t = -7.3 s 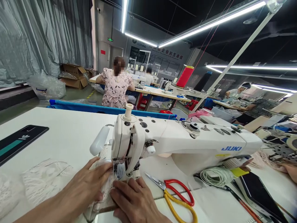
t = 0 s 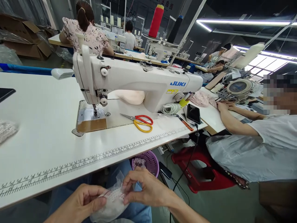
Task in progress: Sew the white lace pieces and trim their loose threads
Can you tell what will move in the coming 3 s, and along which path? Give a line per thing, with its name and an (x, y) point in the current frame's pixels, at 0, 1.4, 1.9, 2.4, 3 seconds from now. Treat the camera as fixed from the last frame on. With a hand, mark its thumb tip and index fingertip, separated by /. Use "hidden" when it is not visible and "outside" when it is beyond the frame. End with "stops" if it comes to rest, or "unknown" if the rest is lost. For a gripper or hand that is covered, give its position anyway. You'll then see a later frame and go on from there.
white lace piece: (110, 202) (116, 203) (121, 199) (125, 197) (126, 199)
left hand: (109, 198)/(116, 204) (122, 197)/(115, 213) (122, 200)/(116, 208) (124, 192)/(122, 203) (128, 191)/(129, 194)
right hand: (120, 208)/(123, 193) (120, 215)/(125, 200) (130, 206)/(131, 198) (129, 201)/(130, 196) (130, 206)/(132, 197)

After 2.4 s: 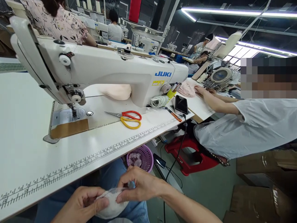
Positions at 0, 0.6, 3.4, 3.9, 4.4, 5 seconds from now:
white lace piece: (112, 203) (113, 205) (107, 212) (108, 208) (110, 207) (113, 202)
left hand: (111, 198)/(111, 208) (115, 196)/(118, 197) unknown
right hand: (116, 207)/(119, 200) (116, 213)/(120, 201) (126, 222)/(123, 211) (111, 218)/(118, 199) (115, 217)/(119, 202) (117, 211)/(123, 200)

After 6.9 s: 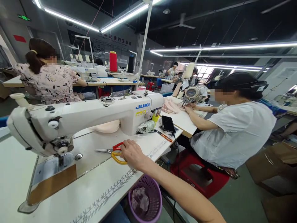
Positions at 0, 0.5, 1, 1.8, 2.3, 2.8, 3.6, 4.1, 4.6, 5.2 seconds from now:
red and yellow scissors: (116, 152) (114, 157) (148, 213) outside outside outside outside outside (118, 161) (118, 157)
right hand: (120, 152)/(122, 150) (120, 159)/(120, 160) outside/(145, 202) outside outside outside outside outside (121, 161)/(120, 156) outside

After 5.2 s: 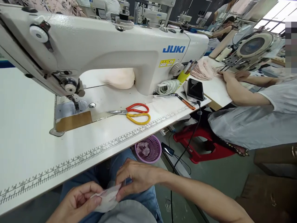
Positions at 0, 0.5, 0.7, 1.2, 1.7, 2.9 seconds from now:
white lace piece: (107, 199) (107, 208) (106, 208) (106, 212) (100, 211) (100, 219)
left hand: (103, 194)/(103, 197) (107, 204)/(105, 214) (104, 205)/(103, 214) (100, 220)/(104, 216) (97, 209)/(95, 219) outside
right hand: (117, 204)/(117, 195) (115, 211)/(114, 204) (114, 206)/(113, 202) (111, 207)/(108, 205) (112, 214)/(110, 204) (113, 216)/(109, 210)

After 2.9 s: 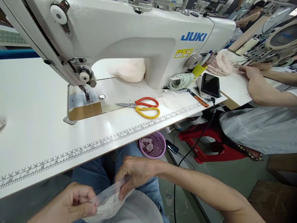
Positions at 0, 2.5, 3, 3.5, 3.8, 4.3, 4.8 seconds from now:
white lace piece: (109, 203) hidden outside (32, 88) (62, 127) (100, 189) (116, 218)
right hand: (121, 202)/(117, 196) (85, 109)/(91, 117) (104, 113)/(107, 121) (84, 120)/(83, 112) (59, 142)/(52, 116) (102, 190)/(109, 177) outside/(128, 199)

